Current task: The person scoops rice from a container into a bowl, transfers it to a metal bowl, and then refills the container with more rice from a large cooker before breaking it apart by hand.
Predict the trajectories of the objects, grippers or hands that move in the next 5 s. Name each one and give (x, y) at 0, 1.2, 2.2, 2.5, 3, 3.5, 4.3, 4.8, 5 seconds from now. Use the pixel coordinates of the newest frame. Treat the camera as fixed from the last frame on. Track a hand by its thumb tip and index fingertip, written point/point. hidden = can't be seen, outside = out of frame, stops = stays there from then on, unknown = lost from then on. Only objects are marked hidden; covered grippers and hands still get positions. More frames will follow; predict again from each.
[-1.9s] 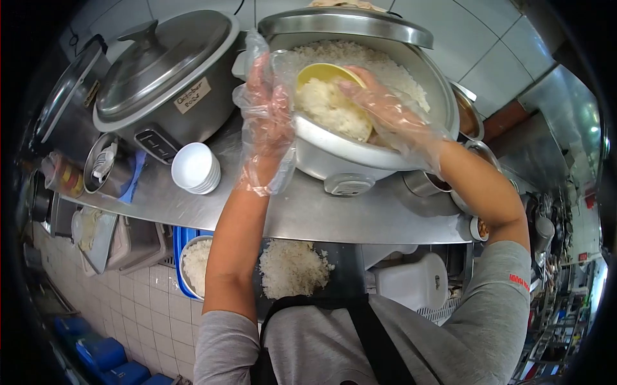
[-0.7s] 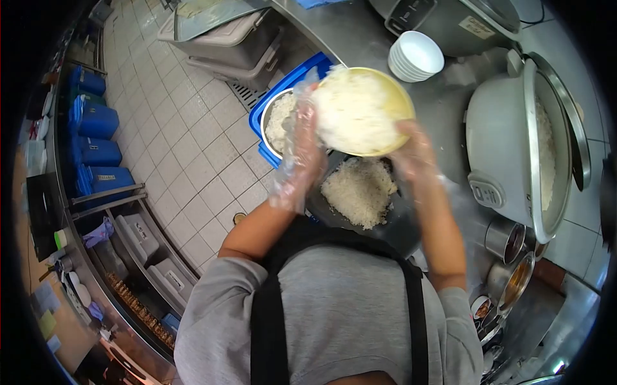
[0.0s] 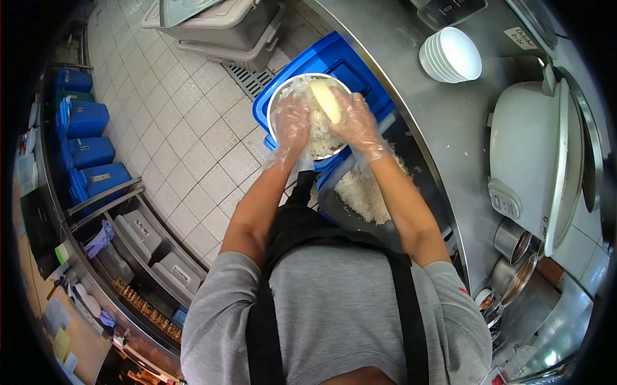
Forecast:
yellow plastic bowl: (326, 101) (468, 198) (485, 119) stops
round metal cooker lid: (585, 135) (585, 135) (585, 135) (585, 135) (590, 125) hidden (582, 97) stops
left hand: (307, 107)/(304, 95) (324, 153)/(337, 135) (462, 185)/(475, 169) (458, 171)/(458, 167) (468, 218)/(476, 201) (558, 213)/(559, 208) (559, 218)/(560, 217) (555, 218)/(559, 218) (554, 219)/(561, 220)
right hand: (330, 123)/(334, 87) (479, 217)/(472, 202) (484, 247)/(479, 235) (499, 281)/(499, 269) unknown

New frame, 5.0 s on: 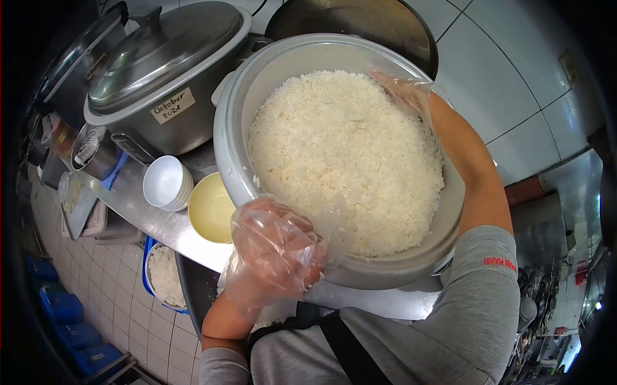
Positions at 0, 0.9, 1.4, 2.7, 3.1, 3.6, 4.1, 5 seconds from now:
clumped cooked white rice: (347, 159) (349, 144) (349, 152) (353, 140) (320, 232) (284, 323) (216, 320) (388, 164)
left hand: (317, 253)/(322, 245) (315, 252)/(317, 242) (315, 249)/(312, 243) (340, 71)/(324, 82) (364, 176)/(341, 150) (225, 367)/(239, 308) (179, 316)/(197, 307) (405, 104)/(366, 99)
right hand: (373, 77)/(378, 77) (382, 41)/(382, 54) (359, 78)/(353, 71) (364, 152)/(357, 90) (435, 227)/(422, 88) outside/(401, 379) (239, 356)/(213, 339) (417, 168)/(422, 111)

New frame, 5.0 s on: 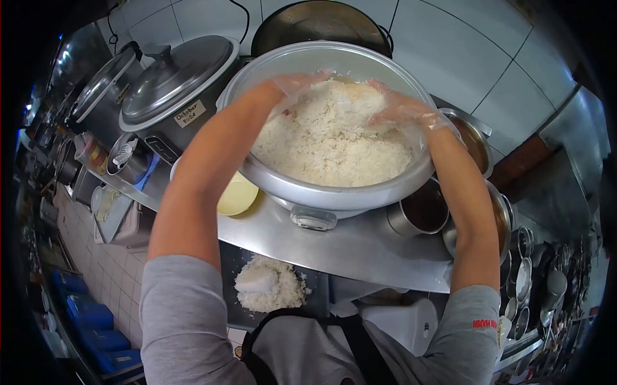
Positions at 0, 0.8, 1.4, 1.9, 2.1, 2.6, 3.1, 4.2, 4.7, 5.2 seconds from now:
large white rice cooker: (328, 135) (328, 135) (328, 135) (328, 135) (325, 130) (328, 129) (332, 129) (358, 160) stops
clumped cooked white rice: (337, 120) (223, 303) (247, 289) (304, 142) (312, 143) (301, 129) (294, 127) (313, 138) (315, 132) (311, 131)
left hand: (334, 73)/(321, 82) (225, 131)/(246, 111) (237, 284)/(223, 269) (246, 211)/(225, 176) (272, 170)/(256, 141) (275, 174)/(261, 149) (264, 173)/(258, 150) (287, 85)/(279, 100) (303, 85)/(295, 89) (304, 95)/(295, 109)
right hand: (374, 125)/(373, 81) (284, 203)/(259, 107) (258, 302)/(246, 277) (288, 99)/(286, 94) (261, 104)/(262, 102) (268, 106)/(271, 103) (260, 101)/(268, 100) (334, 117)/(340, 112) (331, 113)/(332, 75) (332, 106)/(336, 85)

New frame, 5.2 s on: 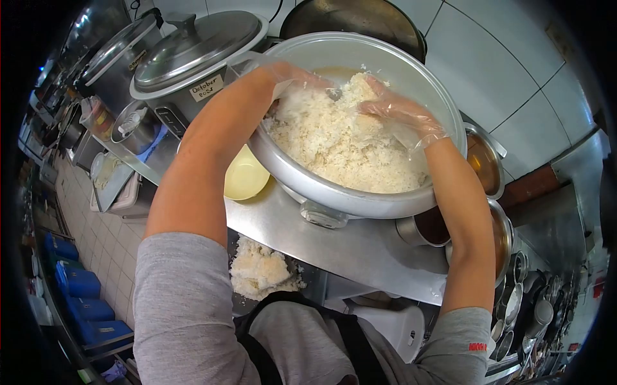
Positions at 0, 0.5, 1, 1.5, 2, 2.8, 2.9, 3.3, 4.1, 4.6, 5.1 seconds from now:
clumped cooked white rice: (337, 125) (342, 117) (200, 279) (251, 270) (254, 265) (250, 265) (250, 266) (251, 269) (265, 276) (262, 274) (267, 273)
left hand: (336, 86)/(322, 99) (343, 86)/(346, 87) (197, 287)/(178, 209) (261, 291)/(253, 266) (263, 263)/(260, 247) (237, 242)/(252, 246) (241, 245)/(253, 248) (250, 244)/(246, 242) (264, 233)/(267, 233) (254, 230)/(259, 234) (242, 238)/(247, 242)
right hand: (365, 104)/(368, 82) (377, 92)/(370, 73) (225, 301)/(196, 238) (257, 296)/(263, 264) (253, 276)/(257, 250) (239, 268)/(246, 239) (241, 271)/(246, 239) (244, 248)/(250, 238) (284, 228)/(266, 228) (280, 229)/(274, 225) (289, 237)/(295, 227)

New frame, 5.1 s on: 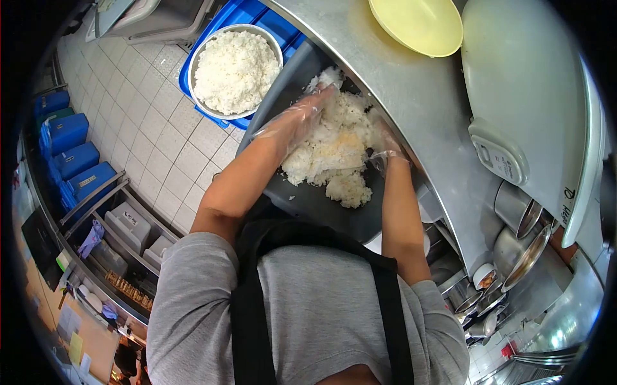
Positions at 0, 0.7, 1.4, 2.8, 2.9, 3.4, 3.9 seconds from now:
clumped cooked white rice: (335, 142) (334, 148) (341, 147) (339, 152) (342, 151) (340, 154) (333, 146)
left hand: (333, 87)/(324, 92) (365, 99)/(354, 93) (349, 86)/(348, 75) (349, 89)/(339, 87) (347, 94)/(343, 89) (352, 106)/(353, 102) (307, 137)/(315, 146)
right hand: (381, 110)/(390, 101) (341, 120)/(347, 95) (374, 102)/(376, 96) (411, 124)/(403, 113) (412, 127)/(400, 115) (384, 139)/(390, 131) (298, 180)/(322, 153)

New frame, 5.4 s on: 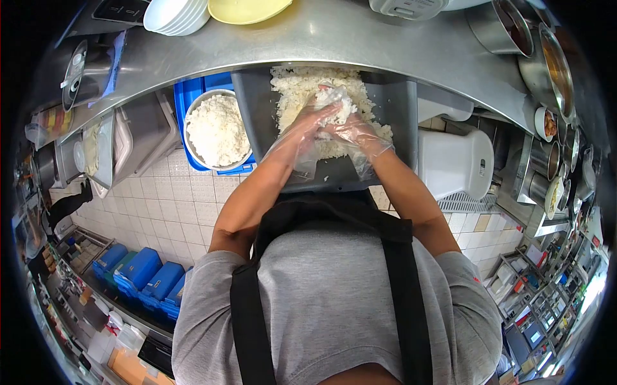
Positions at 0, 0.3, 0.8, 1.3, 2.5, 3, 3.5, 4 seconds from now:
left hand: (337, 102)/(321, 96) (329, 96)/(314, 98) (304, 85)/(304, 85) (349, 119)/(346, 91) (329, 93)/(327, 98) (337, 88)/(332, 85) (313, 83)/(337, 89) (344, 87)/(332, 89)
right hand: (320, 127)/(323, 97) (327, 116)/(333, 101) (348, 85)/(355, 85) (364, 95)/(364, 84) (335, 115)/(337, 83) (332, 103)/(336, 85) (333, 109)/(347, 83) (330, 116)/(335, 82)

